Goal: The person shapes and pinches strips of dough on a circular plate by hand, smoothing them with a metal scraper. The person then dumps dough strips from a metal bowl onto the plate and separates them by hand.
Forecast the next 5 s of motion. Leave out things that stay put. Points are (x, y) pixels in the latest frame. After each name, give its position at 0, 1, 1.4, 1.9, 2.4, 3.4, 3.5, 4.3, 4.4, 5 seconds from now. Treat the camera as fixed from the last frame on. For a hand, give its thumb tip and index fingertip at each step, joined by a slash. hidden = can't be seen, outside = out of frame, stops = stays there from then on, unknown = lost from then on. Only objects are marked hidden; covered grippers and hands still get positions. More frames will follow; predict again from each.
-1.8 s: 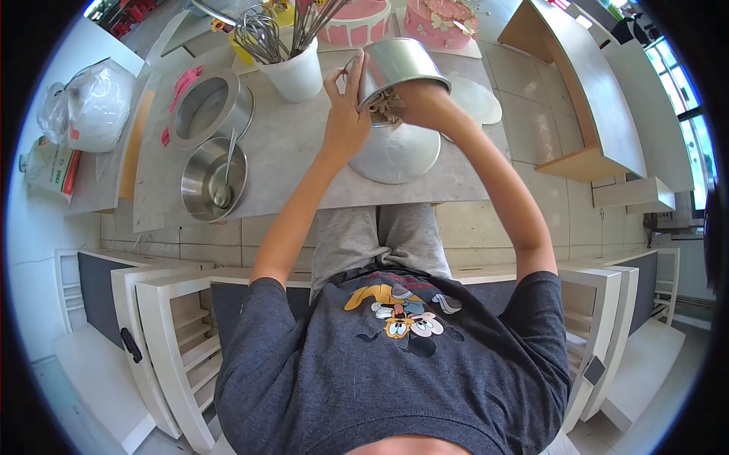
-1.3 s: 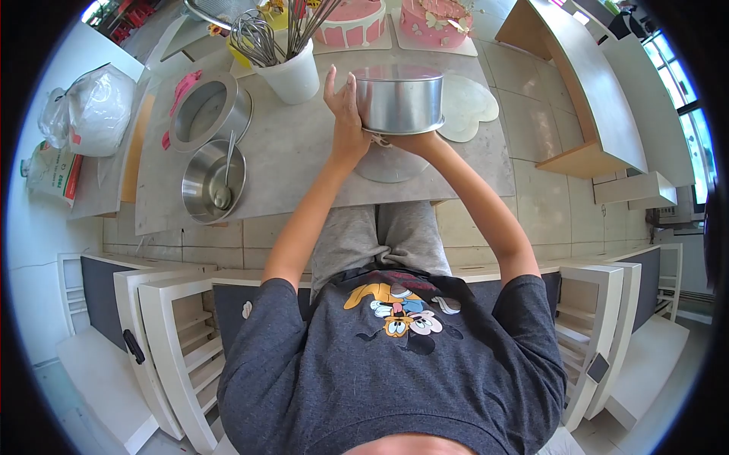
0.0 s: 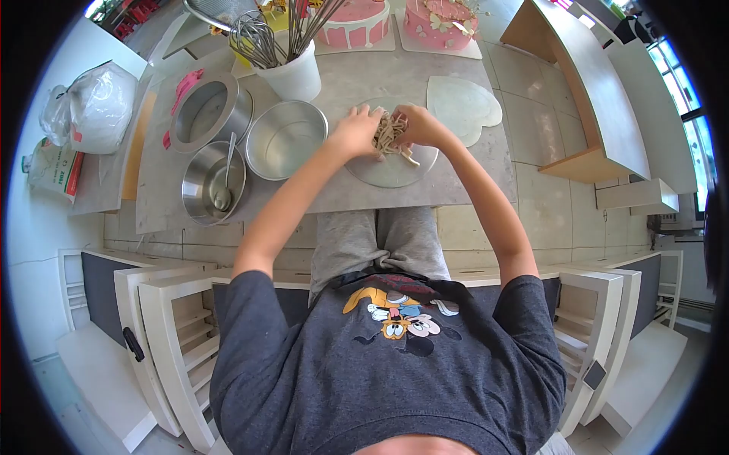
bunch of dough strips: (391, 134) (391, 118) (392, 130) (394, 131) (388, 118) (394, 137) (394, 137) (398, 126) (397, 126) (386, 131)
heart-shaped metal sheet: (462, 109) (462, 109) (462, 109) (462, 109) (462, 109) (489, 76) (478, 82) (425, 81) stops
left hand: (378, 144)/(378, 112) (378, 121)/(395, 97) (384, 147)/(385, 105) (379, 137)/(384, 95) (374, 110)/(387, 94) (412, 120)/(403, 94) (411, 123)/(406, 104) (403, 148)/(393, 107) (402, 153)/(386, 103) (381, 105)/(369, 91)
right hand: (399, 144)/(392, 115) (406, 126)/(397, 93) (402, 151)/(402, 110) (406, 129)/(409, 91) (411, 113)/(405, 99) (521, 91)/(518, 93) (507, 96)/(503, 98) (435, 114)/(438, 110) (425, 116)/(425, 110) (411, 109)/(411, 94)

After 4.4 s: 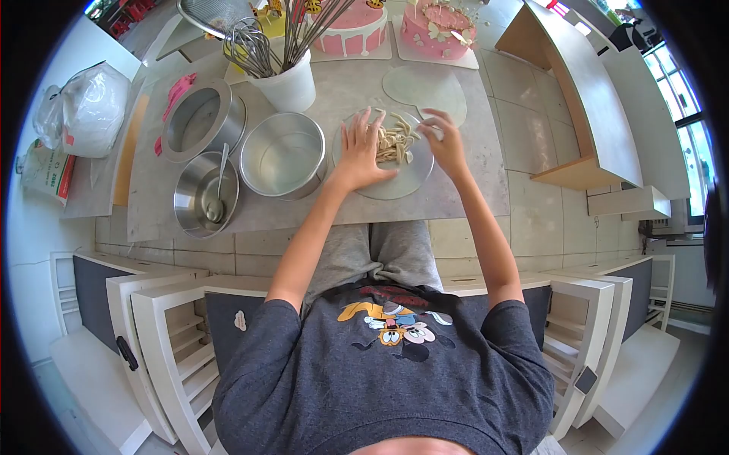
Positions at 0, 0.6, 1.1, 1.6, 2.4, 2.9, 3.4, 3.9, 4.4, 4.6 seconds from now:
bunch of dough strips: (393, 141) (382, 146) (382, 147) (382, 147) (285, 132) (237, 152) (243, 145) (236, 145) (248, 158) (256, 170)
round flat metal plate: (385, 154) (385, 154) (385, 154) (386, 153) (296, 137) (248, 152) (254, 145) (235, 147) (225, 150) (218, 144)
heart-shaped metal sheet: (427, 92) (427, 92) (427, 92) (427, 92) (427, 92) (427, 96) (365, 189) (350, 150) (203, 165) (237, 146)
left hand: (397, 167)/(383, 116) (377, 118)/(365, 103) (365, 131)/(358, 124) (352, 159)/(331, 146) (228, 136)/(245, 135) (196, 182)/(205, 170) (209, 184)/(214, 165) (212, 186)/(205, 168) stops
right hand: (421, 129)/(422, 123) (408, 122)/(408, 107) (454, 124)/(444, 120) (430, 145)/(424, 145) (359, 79)/(350, 84) (442, 138)/(445, 119) (408, 232)/(399, 197) (429, 152)/(402, 141) (291, 117)/(260, 122) (327, 102)/(291, 105)

